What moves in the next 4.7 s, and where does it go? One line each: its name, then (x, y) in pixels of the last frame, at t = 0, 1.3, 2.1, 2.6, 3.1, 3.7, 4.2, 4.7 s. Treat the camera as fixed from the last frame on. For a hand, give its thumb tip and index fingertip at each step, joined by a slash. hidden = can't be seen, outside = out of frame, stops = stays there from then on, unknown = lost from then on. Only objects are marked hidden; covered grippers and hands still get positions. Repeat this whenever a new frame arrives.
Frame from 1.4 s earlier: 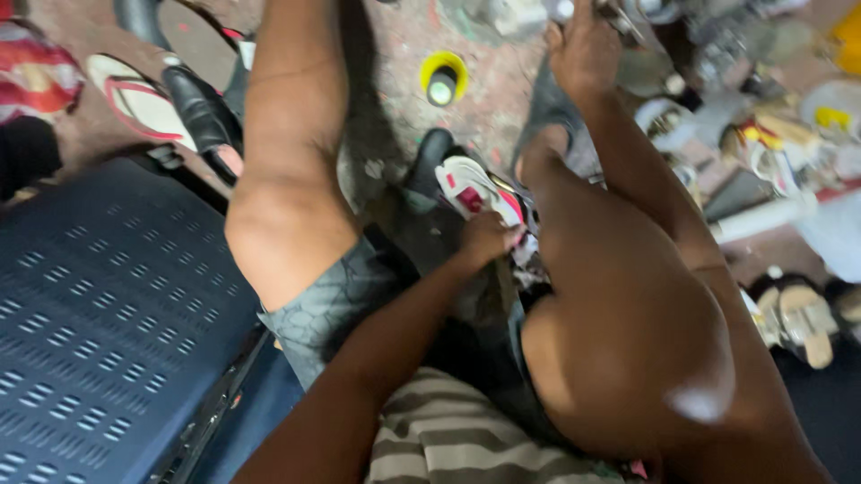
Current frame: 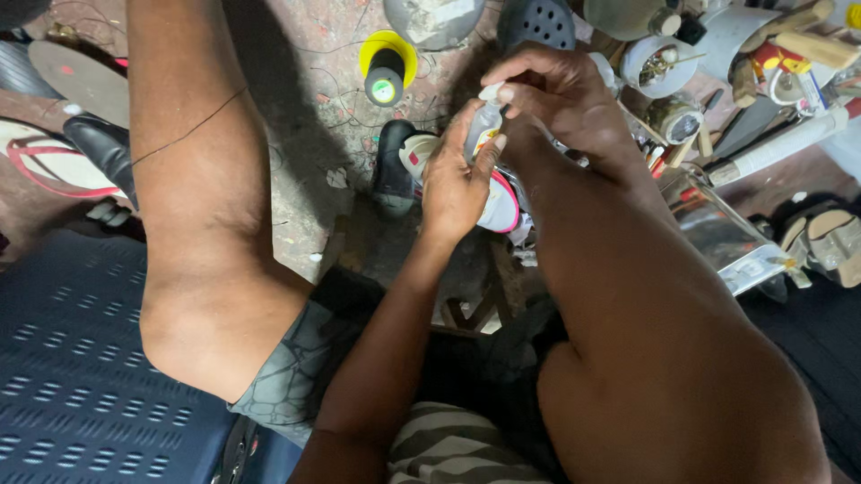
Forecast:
white and pink sneaker: (482, 191) (482, 191) (461, 176) (467, 222) (496, 458) outside outside outside
small clear plastic bottle: (483, 132) (486, 111) hidden hidden hidden hidden hidden hidden
small white cotton wad: (495, 93) (508, 70) hidden hidden hidden outside outside outside
left hand: (499, 139)/(475, 99) (503, 128)/(451, 90) (492, 191)/(452, 172) (485, 199)/(465, 196) (473, 424)/(476, 388) outside outside outside
right hand: (504, 91)/(491, 84) (509, 87)/(507, 74) unknown

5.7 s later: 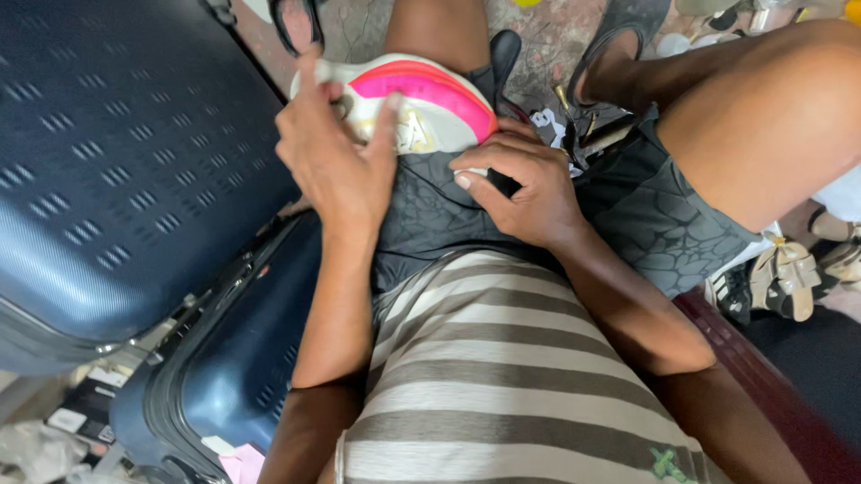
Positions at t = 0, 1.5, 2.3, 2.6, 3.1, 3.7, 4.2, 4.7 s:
white and pink sneaker: (398, 108) (372, 106) (360, 123) (366, 123) stops
small white cotton wad: (472, 172) (507, 119) (501, 110) (502, 116) (500, 110) (489, 114) (480, 106) (474, 110)
left hand: (397, 104)/(317, 56) (454, 163)/(453, 101) (450, 179)/(454, 114) (452, 176)/(460, 119) (452, 177)/(458, 118) (453, 173)/(464, 117) (454, 176)/(472, 119) (455, 179)/(472, 124)
right hand: (457, 169)/(457, 158) (520, 115)/(512, 115) (506, 119)/(512, 101) (511, 117)/(520, 108) (508, 122)/(505, 97) (493, 119)/(491, 108) (487, 115)/(483, 105) (483, 113)/(484, 112)

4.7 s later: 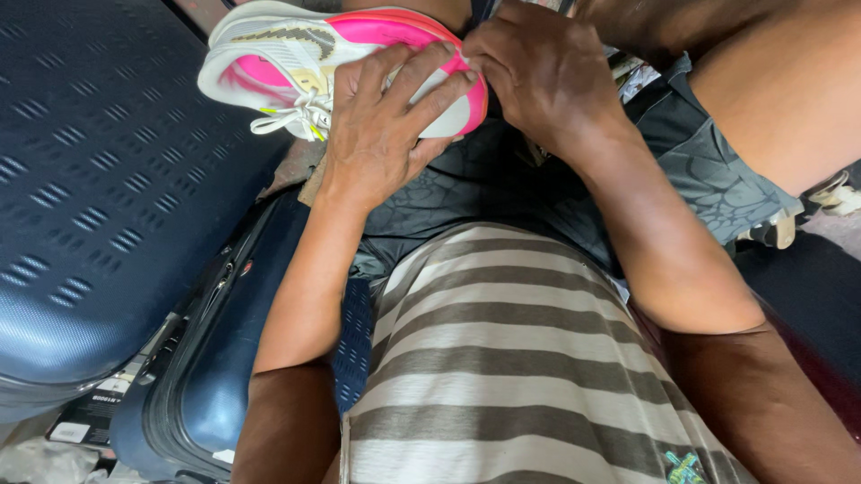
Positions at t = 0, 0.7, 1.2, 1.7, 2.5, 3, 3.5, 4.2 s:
white and pink sneaker: (342, 73) (350, 73) (349, 71) (347, 70) (347, 49) (349, 52) (369, 57) (384, 65)
small white cotton wad: (465, 58) (491, 84) (491, 62) (478, 38) (474, 51) (462, 62) (450, 38) (447, 42)
left hand: (445, 141)/(465, 77) (452, 135)/(465, 75) (458, 137)/(472, 76) (455, 139)/(470, 77) (388, 43)/outside (372, 49)/outside (383, 47)/outside (389, 48)/outside
right hand: (476, 62)/(478, 61) (498, 85)/(502, 81) (493, 65)/(501, 56) (474, 50)/(472, 2) (468, 57)/(467, 30) (467, 65)/(476, 49) (454, 37)/(455, 25) (456, 43)/(455, 27)

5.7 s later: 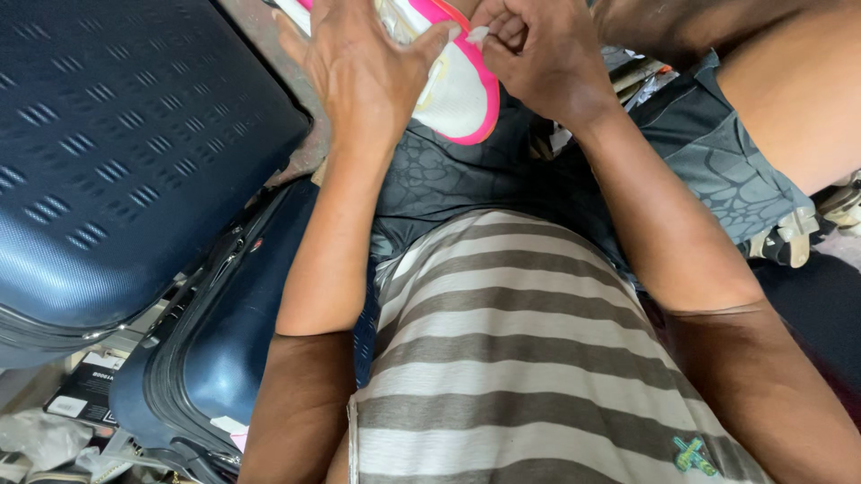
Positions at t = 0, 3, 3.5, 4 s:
left hand: (448, 29)/outside (425, 31)/outside (437, 33)/outside (436, 26)/outside

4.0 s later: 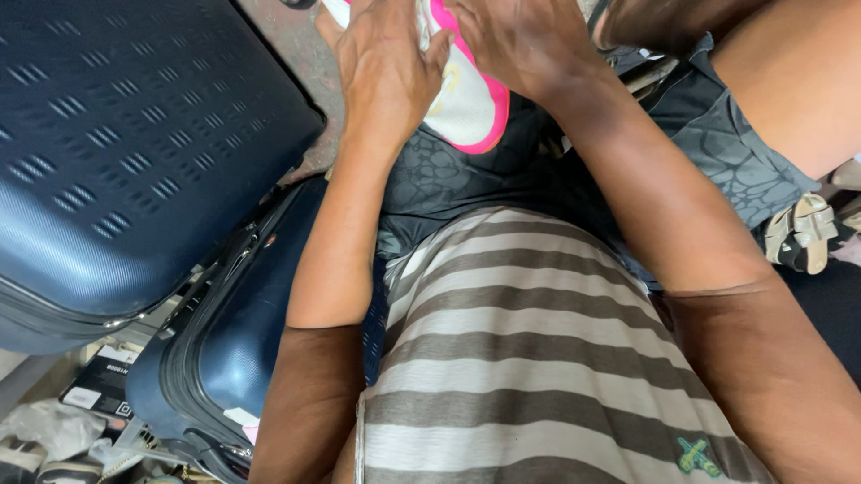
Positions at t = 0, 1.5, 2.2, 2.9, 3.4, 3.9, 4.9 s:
white and pink sneaker: (436, 62) (443, 62) (412, 87) (406, 77) (519, 127) (459, 101) (424, 110)
small white cotton wad: hidden (512, 111) (547, 98) (611, 51) (636, 5) (568, 9) (487, 14)
left hand: (445, 37)/outside (449, 31)/(418, 0) (405, 61)/(368, 11) (401, 58)/(360, 7) (408, 177)/(433, 126) (399, 187)/(362, 135) (427, 62)/outside

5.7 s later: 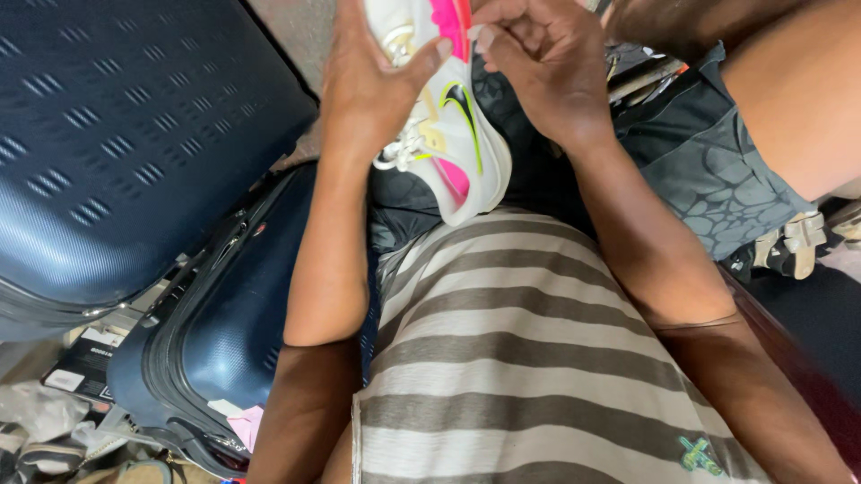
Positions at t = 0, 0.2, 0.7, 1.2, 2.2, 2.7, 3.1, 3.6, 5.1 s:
white and pink sneaker: (437, 105) (440, 103) (445, 104) (447, 100) (453, 99) (452, 99) (451, 98) (452, 95) (465, 150)
small white cotton wad: (478, 34) (478, 38) (477, 42) (477, 46) hidden hidden hidden hidden (507, 40)
left hand: (441, 49)/outside (447, 48)/outside (451, 55)/outside (452, 57)/outside (457, 63)/outside (456, 63)/outside (458, 65)/outside (459, 69)/outside (506, 117)/outside
right hand: (482, 32)/(477, 27) (485, 33)/(488, 34) (476, 39)/(480, 26) (480, 49)/(484, 25) (484, 39)/(490, 25) (489, 44)/(493, 35) (487, 18)/(492, 6) outside (516, 22)/(525, 24)

